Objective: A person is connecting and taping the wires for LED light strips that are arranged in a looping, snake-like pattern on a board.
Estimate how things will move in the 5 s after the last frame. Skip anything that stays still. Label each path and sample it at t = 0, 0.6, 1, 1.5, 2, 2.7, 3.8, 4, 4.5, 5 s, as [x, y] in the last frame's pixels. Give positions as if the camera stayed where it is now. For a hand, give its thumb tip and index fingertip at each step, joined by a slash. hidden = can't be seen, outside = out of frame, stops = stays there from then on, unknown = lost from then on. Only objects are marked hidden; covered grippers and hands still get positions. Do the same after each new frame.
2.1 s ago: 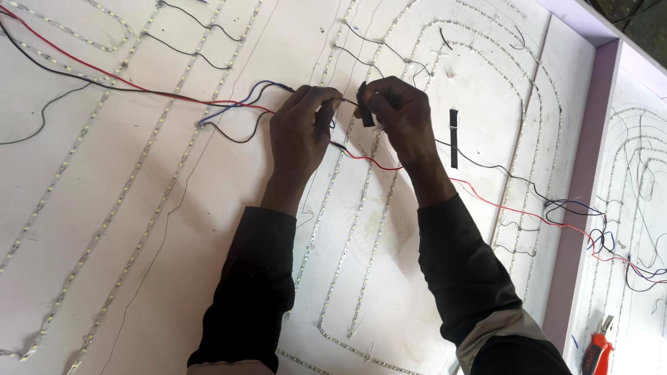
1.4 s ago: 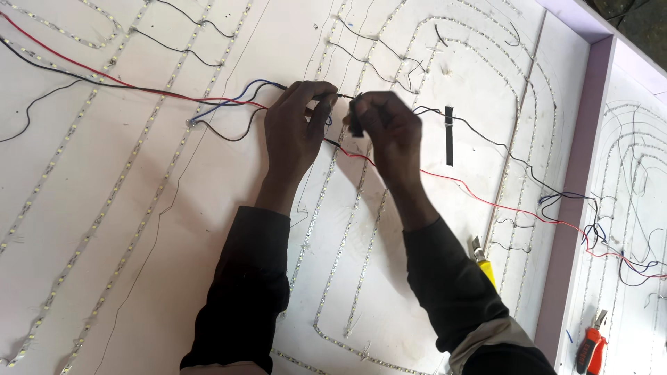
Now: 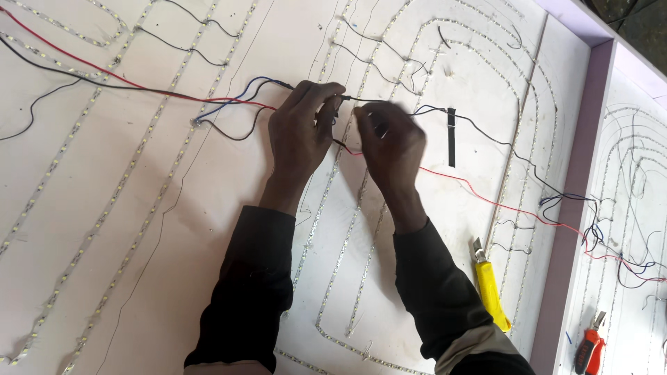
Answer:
long black wire: [356, 99] [345, 92] [344, 100] [347, 104] [345, 102] [345, 108] stops
left hand: [335, 99]/[343, 91] [339, 100]/[343, 97] [334, 99]/[339, 98] [341, 104]/[345, 102] [336, 103]/[343, 101] [340, 101]/[342, 105] stops
right hand: [357, 108]/[360, 110] [347, 99]/[344, 88] [349, 111]/[344, 107] [342, 111]/[347, 109] [349, 100]/[349, 96] [347, 113]/[349, 108] [357, 112]/[356, 104] [367, 95]/[350, 109] [350, 102]/[359, 105] [354, 120]/[347, 126]

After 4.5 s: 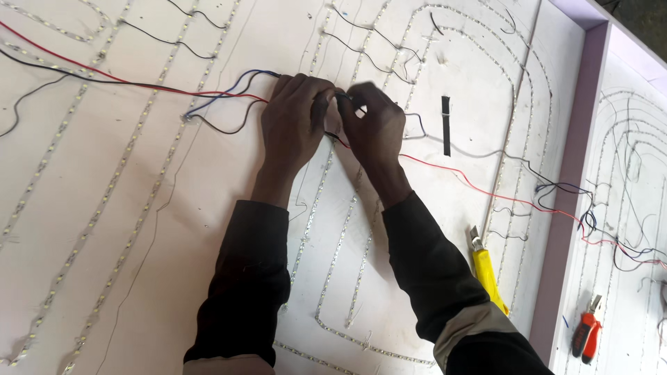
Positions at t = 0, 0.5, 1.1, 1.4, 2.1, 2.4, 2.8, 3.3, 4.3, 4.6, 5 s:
black electrical tape strip: [341, 93] [339, 97] [341, 97] [338, 96] [341, 98] [338, 97] [332, 95] [324, 93] stops
long black wire: [342, 94] [339, 97] [341, 97] [339, 96] [343, 99] [354, 107] [365, 118] [374, 114] stops
yellow utility knife: [485, 273] [485, 273] [485, 273] [485, 273] [485, 273] [485, 273] [485, 273] [510, 248] [510, 194] [504, 191] [499, 188]
left hand: [330, 93]/[330, 94] [325, 89]/[326, 94] [323, 90]/[328, 94] [325, 92]/[330, 95] [325, 93]/[330, 97] [325, 91]/[331, 95] [346, 109]/[360, 113] [412, 200]/[432, 166] [435, 163]/[447, 153] [437, 162]/[447, 152] [435, 156]/[449, 148]
right hand: [340, 92]/[349, 96] [345, 110]/[338, 117] [344, 102]/[348, 91] [344, 103]/[341, 105] [349, 103]/[354, 108] [370, 139]/[374, 142] [459, 201]/[467, 199] [463, 237]/[472, 224] [455, 181]/[455, 168] [456, 176]/[454, 163] [463, 176]/[464, 161]

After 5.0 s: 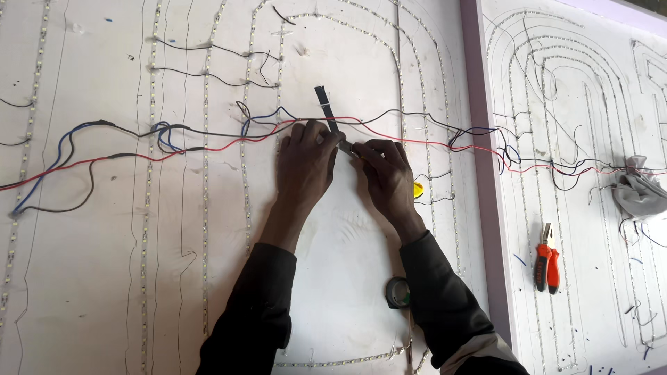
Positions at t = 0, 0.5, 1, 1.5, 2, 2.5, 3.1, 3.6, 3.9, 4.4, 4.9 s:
black electrical tape strip: [330, 118] [327, 111] [315, 144] [316, 188] [312, 155] [325, 136] [329, 140] [297, 140] [294, 141] stops
long black wire: [224, 135] [224, 135] [224, 135] [224, 135] [264, 146] [296, 138] [299, 134] [300, 136] [299, 137] [294, 137] [290, 138]
yellow utility knife: [382, 170] [383, 175] [381, 176] [388, 186] stops
left hand: [331, 150]/[339, 139] [333, 134]/[336, 135] [327, 148]/[328, 139] [315, 188]/[299, 159] [266, 155]/[265, 140] [288, 146]/[295, 134] [284, 139]/[285, 139] [281, 142]/[285, 130] [277, 141]/[285, 134] [280, 144]/[286, 138] [282, 144]/[287, 141]
right hand: [363, 161]/[356, 147] [361, 167]/[356, 156] [338, 162]/[342, 139] [321, 182]/[309, 182] [313, 158]/[314, 148] [303, 139]/[311, 131] [311, 137]/[323, 130] [299, 143]/[308, 126] [295, 144]/[302, 131] [291, 143]/[298, 129] [295, 135]/[298, 138]

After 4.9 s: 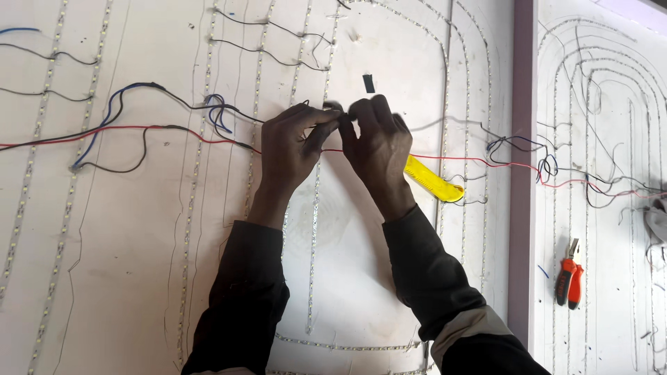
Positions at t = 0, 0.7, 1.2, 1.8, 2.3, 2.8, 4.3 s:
right hand: [347, 113]/[350, 117] [344, 129]/[343, 125] [349, 118]/[348, 115] [346, 124]/[348, 123] [343, 129]/[341, 123] [338, 125]/[341, 121] [339, 123]/[336, 121]

